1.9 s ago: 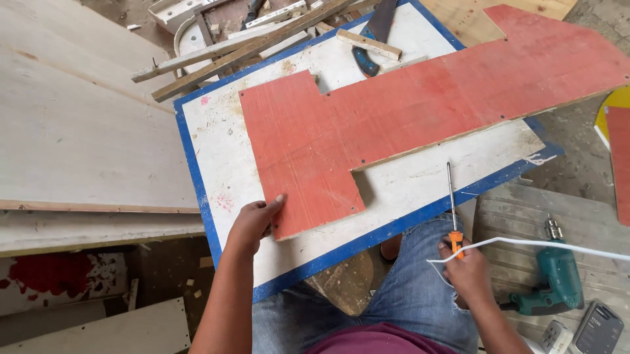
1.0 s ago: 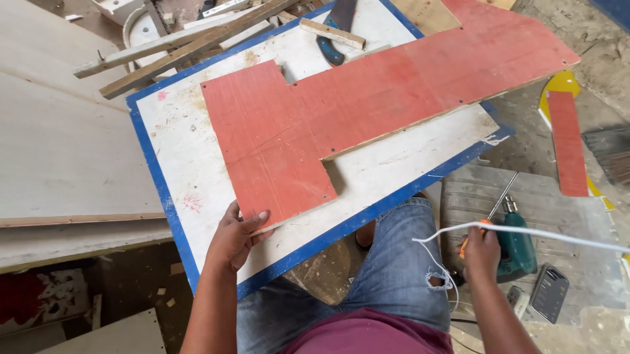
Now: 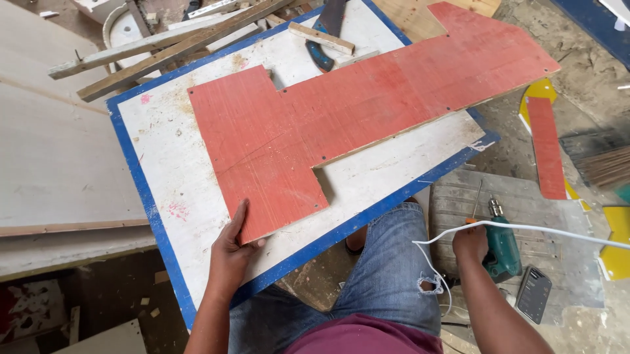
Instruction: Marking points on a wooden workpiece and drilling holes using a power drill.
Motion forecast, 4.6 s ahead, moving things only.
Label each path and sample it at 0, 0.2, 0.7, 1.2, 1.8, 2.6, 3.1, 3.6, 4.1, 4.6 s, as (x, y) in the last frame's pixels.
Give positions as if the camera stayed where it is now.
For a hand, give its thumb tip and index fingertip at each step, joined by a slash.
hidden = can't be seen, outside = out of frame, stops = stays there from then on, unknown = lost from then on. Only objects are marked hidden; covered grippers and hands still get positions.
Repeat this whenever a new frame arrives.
orange-handled screwdriver: (472, 218) (468, 229) (477, 234) stops
black smartphone: (534, 294) (534, 294) (534, 294) (534, 294) (534, 294) (534, 294) (540, 278) (538, 245) (534, 240) (534, 240)
left hand: (263, 244)/(244, 202) (263, 242)/(245, 200) (270, 242)/(243, 199) (261, 245)/(220, 196) (263, 242)/(218, 198) (261, 246)/(221, 198) (261, 250)/(218, 205) (255, 251)/(216, 206) (262, 249)/(221, 201) (260, 243)/(220, 200)
right hand: (467, 227)/(469, 224) (459, 235)/(470, 237) (482, 260)/(494, 279) (480, 258)/(489, 260) (483, 242)/(487, 255) (502, 305)/(542, 327) (516, 292)/(531, 313) (516, 266)/(547, 269) (519, 266)/(508, 273) (497, 254)/(498, 253)

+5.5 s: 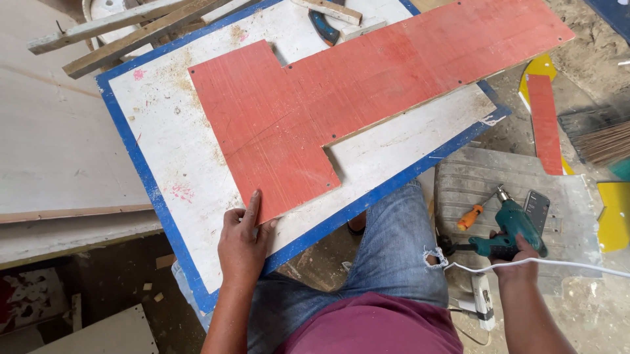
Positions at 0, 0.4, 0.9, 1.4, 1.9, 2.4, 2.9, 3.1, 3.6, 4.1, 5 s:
red plywood cutout shaped like a 1: (374, 79) (374, 79) (373, 87) (374, 82) (373, 84) (377, 81) (370, 87) (365, 84) (359, 82) stops
teal power drill: (518, 228) (535, 226) (564, 173) (376, 196) (376, 180) (370, 176) (358, 174) (333, 179) (304, 182) (294, 186) (269, 185)
right hand: (518, 234)/(518, 228) (532, 233)/(525, 225) (590, 197)/(573, 183) (398, 212)/(393, 194) (396, 198)/(390, 181) (393, 194)/(387, 171) (396, 187)/(378, 154) (376, 191)/(354, 142) (345, 190)/(323, 146) (337, 192)/(316, 144) (313, 190)/(284, 148)

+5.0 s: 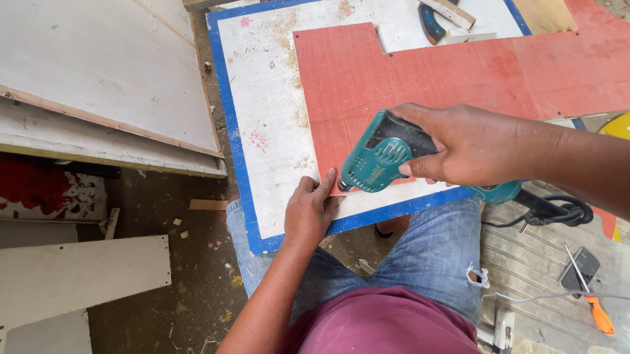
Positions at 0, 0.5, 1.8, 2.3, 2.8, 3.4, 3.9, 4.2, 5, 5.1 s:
teal power drill: (389, 154) (400, 147) (393, 150) (393, 153) (353, 179) (346, 184) (353, 173) stops
left hand: (338, 197)/(332, 170) (337, 197)/(333, 171) (335, 199)/(332, 171) (336, 200)/(333, 173) (328, 206)/(329, 197) (325, 208)/(323, 205) (328, 208)/(328, 198) stops
right hand: (412, 174)/(389, 125) (423, 164)/(410, 112) (417, 171)/(396, 127) (425, 174)/(396, 126) (393, 190)/(337, 161) (392, 186)/(338, 164) (399, 183)/(356, 154) (403, 183)/(358, 159) stops

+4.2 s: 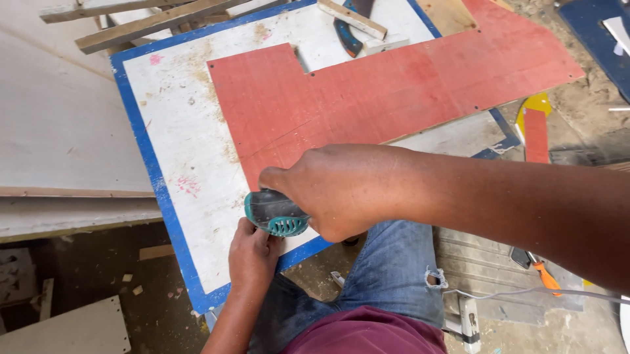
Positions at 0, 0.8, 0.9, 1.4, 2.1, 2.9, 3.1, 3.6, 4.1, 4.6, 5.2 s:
teal power drill: (277, 212) (280, 214) (279, 213) (285, 210) (284, 212) (285, 213) (285, 213) (286, 212) stops
right hand: (329, 213)/(282, 194) (327, 216)/(284, 197) (327, 216)/(283, 193) (331, 217)/(283, 185) (331, 218)/(282, 186) (337, 220)/(287, 192) stops

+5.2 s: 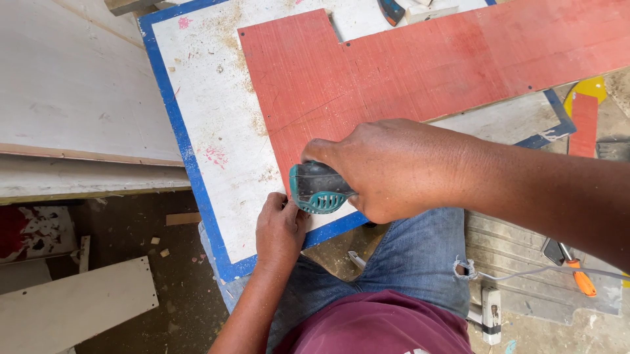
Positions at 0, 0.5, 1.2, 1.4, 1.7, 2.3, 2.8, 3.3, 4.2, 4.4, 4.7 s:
red plywood cutout shaped like a 1: (431, 69) (432, 67) (425, 69) (422, 72) (427, 71) (442, 77) (444, 82) (438, 77) (476, 10) outside outside
teal power drill: (321, 188) (321, 187) (302, 190) (294, 197) (368, 242) (611, 253) (530, 247) (516, 237) (512, 228) stops
left hand: (301, 214)/(299, 207) (300, 213)/(299, 199) (301, 217)/(300, 187) (300, 211)/(297, 184) (301, 210)/(297, 182) (311, 214)/(293, 187) (310, 204)/(294, 189) (310, 188)/(262, 173) outside/(318, 10) outside outside
right hand: (373, 198)/(324, 163) (374, 196)/(323, 159) (371, 201)/(330, 177) (367, 203)/(319, 161) (451, 197)/(434, 148) (594, 257)/(570, 242) (530, 249)/(511, 238) (497, 247)/(500, 269) (504, 222)/(523, 214) (495, 180)/(508, 164) (394, 106)/(393, 89)

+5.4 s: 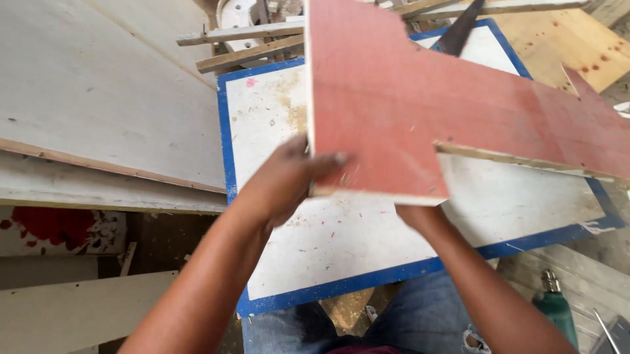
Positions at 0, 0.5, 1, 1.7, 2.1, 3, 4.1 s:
red plywood cutout shaped like a 1: (477, 110) (464, 143) (451, 146) stops
left hand: (346, 156)/(331, 138) (326, 237)/(297, 212) (322, 246)/(325, 231) (328, 248)/(328, 225) (324, 249)/(325, 227) stops
right hand: (390, 197)/(390, 193) (410, 253)/(403, 247) (333, 237)/(326, 233) (333, 243)/(332, 243) (329, 242)/(333, 241) (324, 243)/(335, 241) (342, 246)/(339, 239)

